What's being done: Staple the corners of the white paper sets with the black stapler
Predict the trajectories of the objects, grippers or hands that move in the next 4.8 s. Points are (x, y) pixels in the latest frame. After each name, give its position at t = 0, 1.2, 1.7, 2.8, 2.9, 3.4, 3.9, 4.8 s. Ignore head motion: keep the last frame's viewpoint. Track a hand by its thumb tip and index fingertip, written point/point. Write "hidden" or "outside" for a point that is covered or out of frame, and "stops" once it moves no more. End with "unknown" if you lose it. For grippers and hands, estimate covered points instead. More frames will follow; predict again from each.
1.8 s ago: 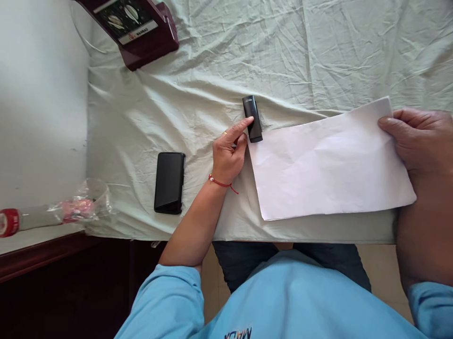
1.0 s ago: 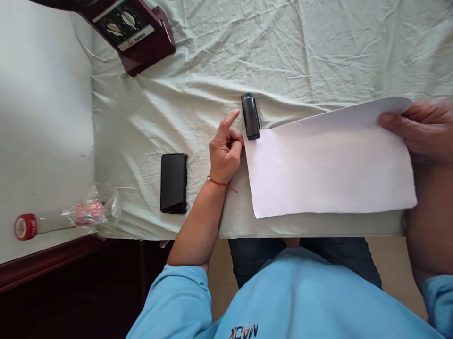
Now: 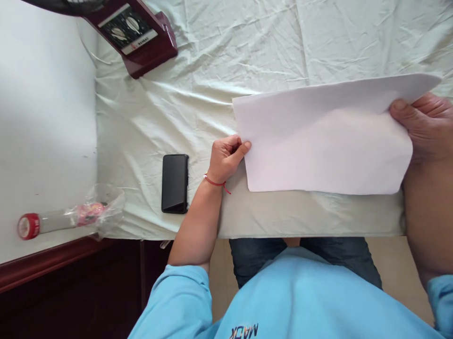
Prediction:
stack of white paper sheets: (327, 137) (327, 149) (326, 142) (322, 145) (324, 145) (326, 142) (321, 137) (317, 140)
left hand: (253, 141)/(237, 156) (239, 137)/(237, 148) (245, 136)/(236, 139) (240, 135)/(232, 145) (241, 135)/(232, 145) (242, 136)/(232, 132) (249, 139)/(240, 143) (220, 123)/(232, 140)
right hand: (396, 105)/(387, 93) (383, 117)/(374, 116) (383, 114)/(374, 112) (384, 118)/(375, 113) (385, 117)/(377, 111) (392, 110)/(380, 103) (388, 109)/(377, 103) (375, 122)/(369, 115)

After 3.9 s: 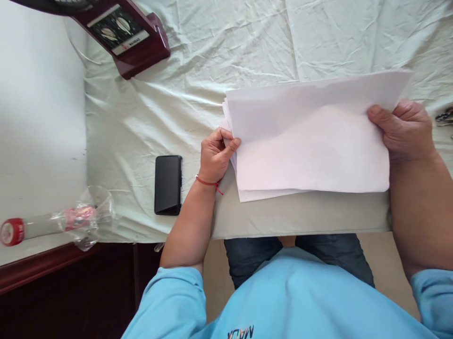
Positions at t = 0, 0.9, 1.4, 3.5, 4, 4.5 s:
stack of white paper sheets: (311, 137) (307, 140) (301, 139) (312, 98) (309, 154) (310, 105)
left hand: (242, 140)/(233, 143) (212, 124)/(225, 140) (231, 134)/(223, 137) (244, 162)/(236, 141) (248, 166)/(246, 146) (246, 155)/(243, 146)
right hand: (372, 111)/(363, 105) (361, 123)/(356, 116) (356, 134)/(351, 128) (366, 141)/(366, 130) unknown

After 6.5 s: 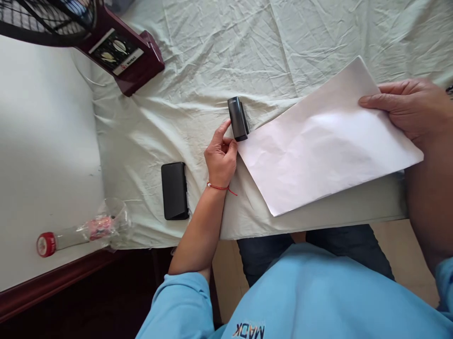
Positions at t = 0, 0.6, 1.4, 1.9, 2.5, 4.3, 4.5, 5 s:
stack of white paper sheets: (327, 141) (326, 147) (326, 148) (325, 143) (322, 133) (310, 138) (307, 138) (311, 133)
left hand: (239, 138)/(230, 122) (241, 135)/(230, 118) (234, 146)/(241, 123) (235, 136)/(223, 120) (240, 153)/(241, 160) (239, 156)/(240, 154) (240, 155)/(233, 159) (235, 156)/(215, 137)
right hand: (360, 103)/(358, 96) (369, 111)/(364, 105) (370, 113)/(363, 108) (383, 109)/(374, 96) (383, 105)/(370, 100) (370, 108)/(359, 116) (366, 112)/(355, 117) (373, 113)/(361, 100)

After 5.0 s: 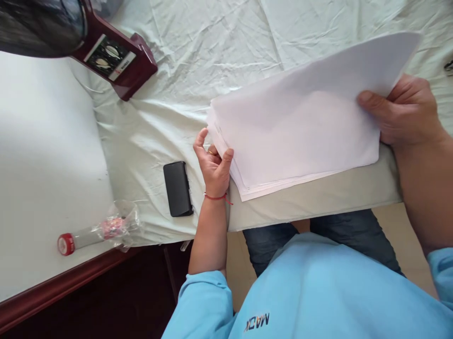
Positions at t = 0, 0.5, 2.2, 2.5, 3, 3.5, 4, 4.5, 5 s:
stack of white paper sheets: (304, 122) (302, 119) (305, 104) (300, 115) (296, 139) (320, 158) (326, 155) (320, 151) (321, 147)
left hand: (231, 151)/(211, 134) (241, 152)/(236, 151) unknown
right hand: (365, 97)/(354, 85) (372, 93)/(357, 79) (354, 128)/(352, 112) (351, 120)/(339, 105) (344, 103)/(337, 115) (342, 114)/(339, 120) (343, 112)/(344, 121) (353, 97)/(346, 104) (359, 92)/(355, 95)

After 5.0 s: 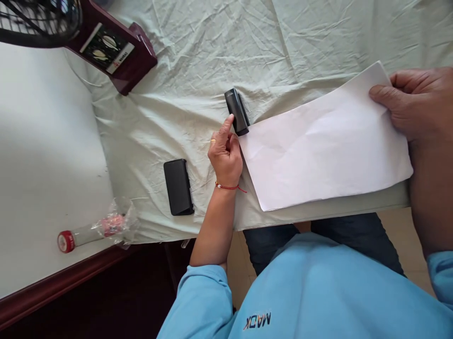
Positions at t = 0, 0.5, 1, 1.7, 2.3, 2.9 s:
stack of white paper sheets: (327, 147) (332, 148) (327, 133) (329, 117) (309, 102) (309, 105)
left hand: (236, 134)/(230, 118) (238, 140)/(242, 121) (220, 129)/(224, 127) (241, 143)/(237, 155) (233, 134)/(227, 157) (235, 134)/(229, 153)
right hand: (371, 89)/(366, 92) (375, 85)/(368, 92) (395, 74)/(381, 68) (414, 60)/(397, 51) (374, 92)/(367, 75) (376, 87)/(368, 75)

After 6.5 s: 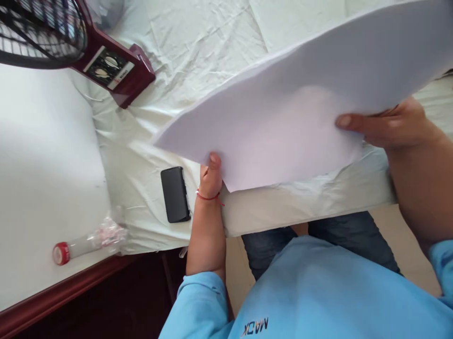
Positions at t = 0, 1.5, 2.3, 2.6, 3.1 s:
stack of white paper sheets: (297, 111) (317, 155) (312, 151) (316, 151) (320, 148)
left hand: (213, 156)/(220, 151) (241, 150)/(244, 152) (233, 148)/(228, 141) (231, 146)/(222, 138) (230, 143)/(227, 127)
right hand: (342, 120)/(333, 100) (338, 109)/(335, 116) (340, 104)/(333, 107) (341, 102)/(337, 102) (348, 99)/(345, 99)

